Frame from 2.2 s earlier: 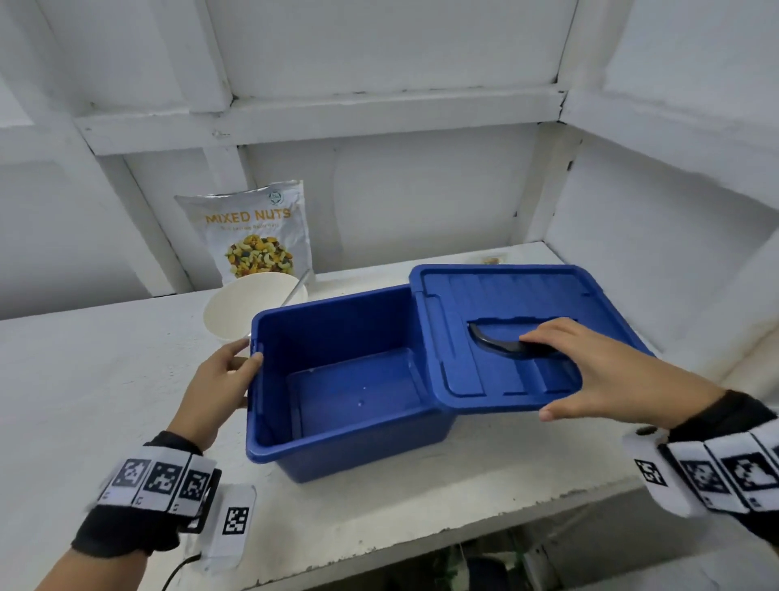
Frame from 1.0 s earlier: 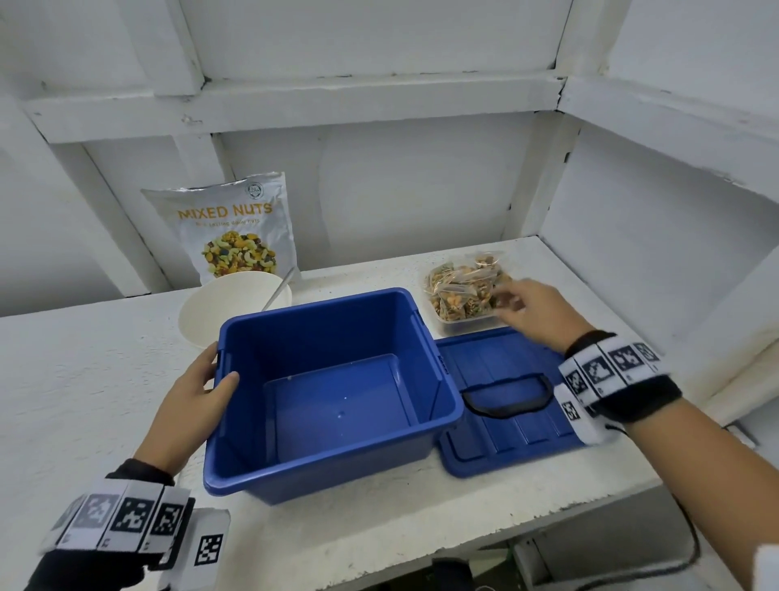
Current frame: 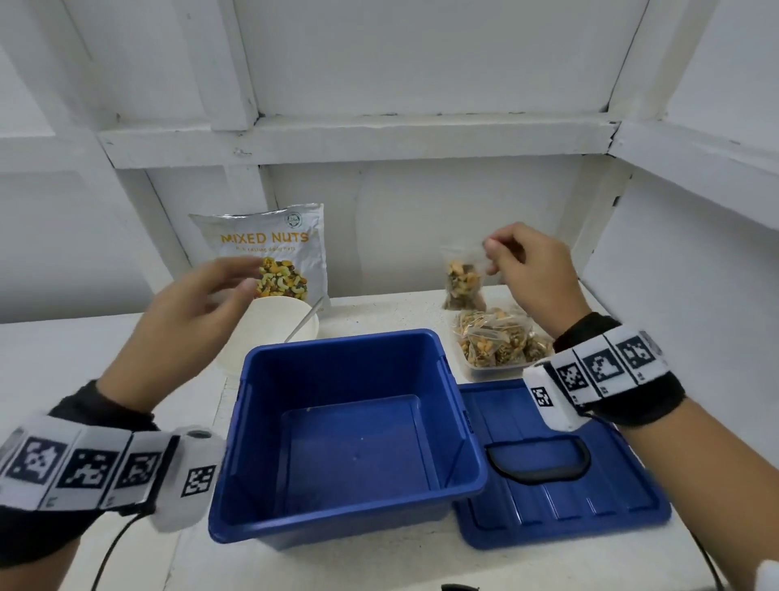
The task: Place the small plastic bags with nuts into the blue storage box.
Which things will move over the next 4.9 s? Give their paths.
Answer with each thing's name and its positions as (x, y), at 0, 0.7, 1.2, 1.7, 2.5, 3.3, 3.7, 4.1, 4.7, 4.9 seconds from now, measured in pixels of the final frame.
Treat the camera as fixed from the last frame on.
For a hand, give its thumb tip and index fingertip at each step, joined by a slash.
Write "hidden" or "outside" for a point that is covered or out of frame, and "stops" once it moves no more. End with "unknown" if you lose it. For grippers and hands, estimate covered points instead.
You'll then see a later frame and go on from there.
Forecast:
small clear bag of nuts: (463, 279) (348, 295) (298, 272) (286, 257) (311, 274) (378, 315) (406, 376) (404, 372) (390, 372) (390, 372)
small clear bag of nuts: hidden hidden hidden hidden hidden hidden hidden hidden (471, 317) (464, 300)
left hand: (255, 280)/(272, 263) (361, 286)/(367, 286) (362, 292)/(367, 282) (365, 297)/(370, 300) (382, 306)/(380, 314) (415, 324)/(411, 332) (407, 366)/(408, 372) (402, 361)/(396, 363) (403, 348)/(405, 341) (405, 313)/(406, 306)
right hand: (490, 238)/(481, 239) (408, 278)/(399, 279) (402, 291)/(399, 296) (396, 301)/(390, 304) (393, 311)/(392, 318) (425, 332)/(417, 328) (523, 323)/(522, 311) (526, 320)/(526, 317) (483, 303)/(478, 307) (476, 277)/(472, 279)

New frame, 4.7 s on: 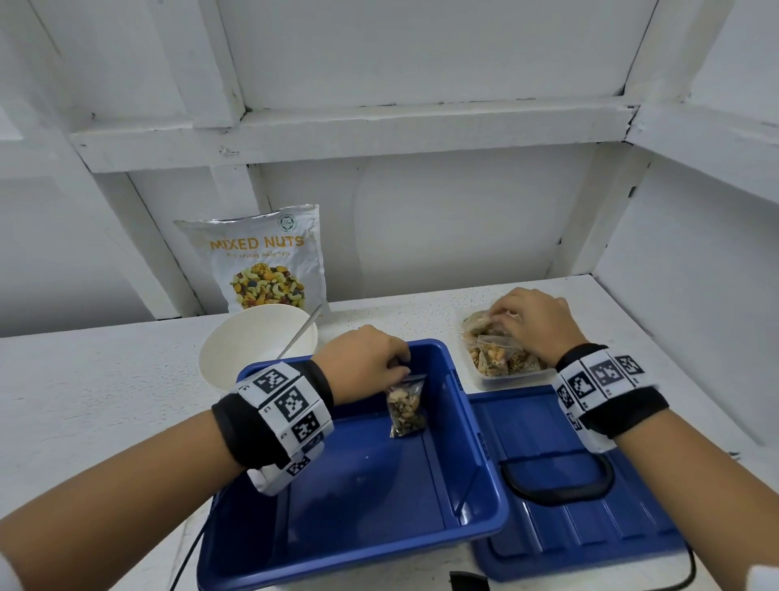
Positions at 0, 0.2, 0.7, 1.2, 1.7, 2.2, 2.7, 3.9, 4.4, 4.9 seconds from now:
small clear bag of nuts: (481, 324) (474, 308) (423, 322) (411, 322) (407, 336) (412, 342) (418, 355) (404, 411) (413, 423) (410, 430)
small clear bag of nuts: hidden hidden hidden hidden hidden hidden hidden hidden (511, 317) (505, 295)
left hand: (409, 362)/(411, 353) (411, 326)/(411, 317) (406, 281)/(412, 282) (396, 286)/(401, 283) (399, 294)/(403, 299) (409, 302)/(411, 307) (420, 310)/(419, 318) (410, 385)/(407, 386) (405, 390)/(406, 391) (412, 373)/(408, 368)
right hand: (494, 309)/(488, 312) (487, 283)/(482, 284) (447, 279)/(438, 280) (448, 288)/(444, 293) (440, 300)/(433, 302) (436, 308)/(429, 306) (438, 312)/(431, 319) (525, 311)/(517, 304) (531, 314)/(527, 315) (526, 268)/(519, 270)

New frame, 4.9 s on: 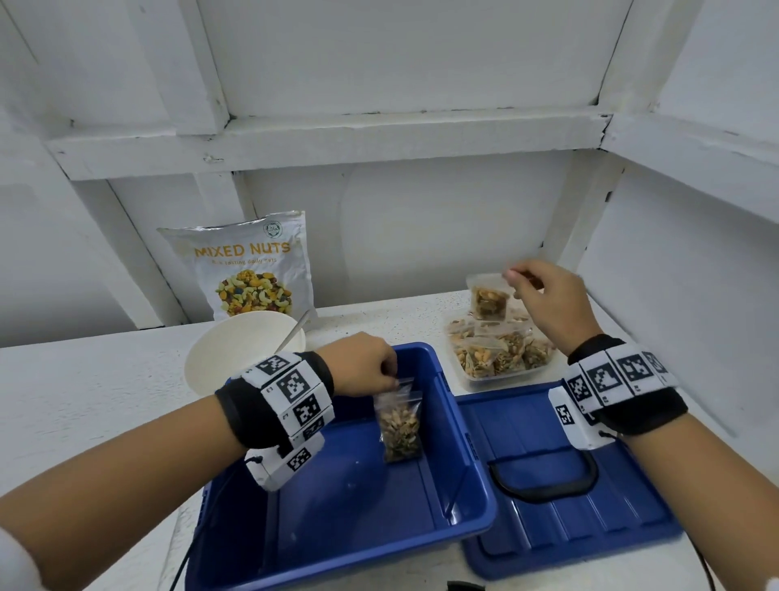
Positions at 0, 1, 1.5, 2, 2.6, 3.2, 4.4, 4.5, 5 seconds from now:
small clear bag of nuts: (489, 297) (410, 343) (408, 365) (419, 383) (430, 397) (409, 438) (403, 473) stops
small clear bag of nuts: hidden hidden hidden hidden hidden hidden (448, 343) (446, 345) (429, 351)
left hand: (400, 376)/(396, 371) (398, 292)/(401, 294) (397, 306)/(404, 308) (413, 321)/(413, 321) (427, 340)/(427, 343) (413, 410)/(407, 410) (421, 296)/(424, 298) (419, 299)/(422, 300) (411, 305)/(412, 311)
right hand: (509, 271)/(502, 273) (448, 301)/(442, 300) (441, 315)/(437, 318) (440, 324)/(438, 331) (435, 340)/(432, 346) (528, 327)/(521, 313) (466, 291)/(457, 296) (464, 293)/(455, 296) (457, 306)/(453, 310)

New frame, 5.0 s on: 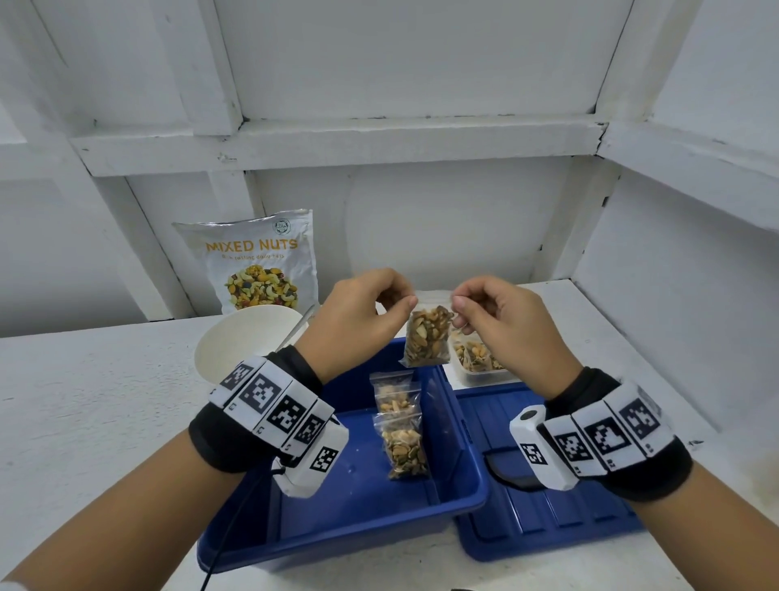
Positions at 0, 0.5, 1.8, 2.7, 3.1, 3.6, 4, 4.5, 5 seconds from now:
small clear bag of nuts: (427, 333) (412, 338) (413, 376) (412, 471) stops
small clear bag of nuts: hidden hidden hidden hidden (461, 311) (402, 337) (404, 346) (401, 363) (403, 376)
left hand: (412, 297)/(413, 302) (413, 306)/(412, 313) (431, 341)/(422, 344) (405, 437)/(405, 441) (404, 324)/(406, 322) (398, 301)/(402, 307) (403, 313)/(405, 307) (402, 322)/(404, 323) (411, 339)/(410, 341)
right hand: (455, 299)/(451, 301) (440, 309)/(436, 309) (436, 336)/(432, 337) (495, 333)/(489, 333) (483, 284)/(472, 287) (435, 305)/(426, 302) (434, 319)/(430, 323) (423, 325)/(421, 331) (417, 344)/(416, 348)

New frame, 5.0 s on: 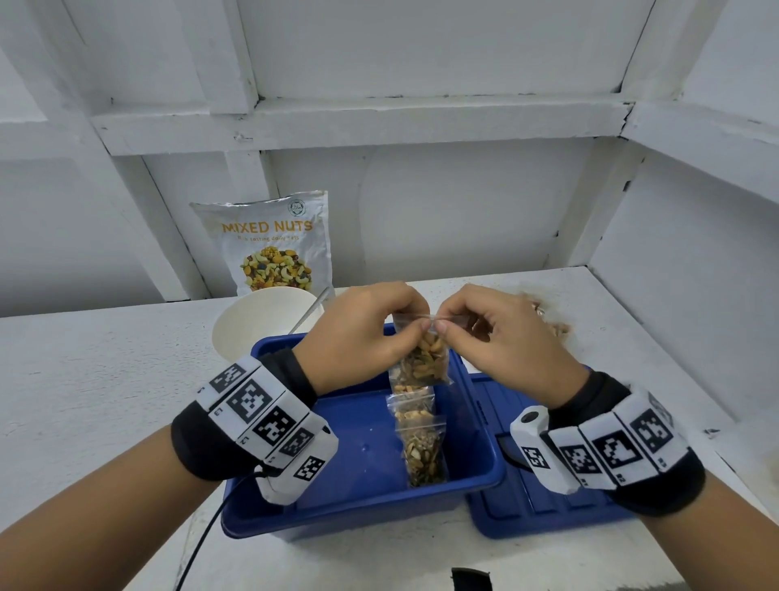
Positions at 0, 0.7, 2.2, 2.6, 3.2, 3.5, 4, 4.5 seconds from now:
small clear bag of nuts: (425, 353) (437, 461) (436, 467) stops
small clear bag of nuts: hidden hidden (491, 277) (451, 287) (415, 288) (425, 291) (411, 308) (407, 314)
left hand: (431, 318)/(429, 321) (429, 447)/(430, 446) (439, 297)/(438, 290) (431, 257)/(435, 253) (401, 252)/(407, 256) (407, 259)/(412, 251) (408, 263)/(410, 266) (411, 275)/(411, 279)
right hand: (436, 324)/(435, 328) (527, 293)/(519, 299) (506, 245)/(503, 246) (467, 250)/(466, 251) (449, 262)/(447, 260) (449, 259)/(450, 263) (436, 270)/(434, 271) (420, 281)/(418, 281)

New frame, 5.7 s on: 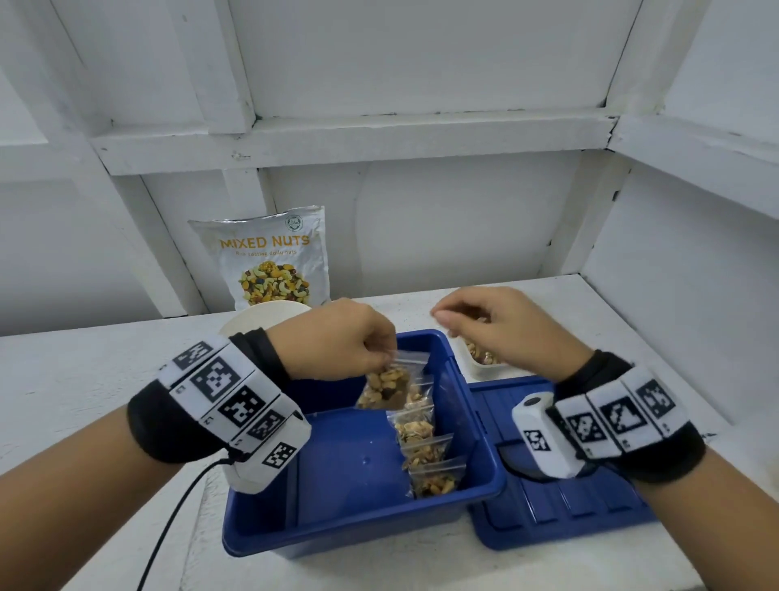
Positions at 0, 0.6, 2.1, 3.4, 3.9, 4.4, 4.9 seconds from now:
small clear bag of nuts: (391, 381) (370, 388) (366, 399) stops
small clear bag of nuts: hidden hidden (431, 313) (384, 331) (394, 342) (406, 346) (405, 353)
left hand: (394, 347)/(397, 352) (351, 373)/(356, 376) (423, 279)/(422, 278) (360, 286)/(368, 291) (368, 299)/(379, 302) (387, 308)/(394, 305) (397, 310)/(402, 314)
right hand: (433, 314)/(425, 314) (556, 335)/(553, 317) (441, 284)/(443, 276) (414, 292)/(414, 296) (413, 303)/(411, 310) (413, 310)/(413, 319) (413, 314)/(413, 321)

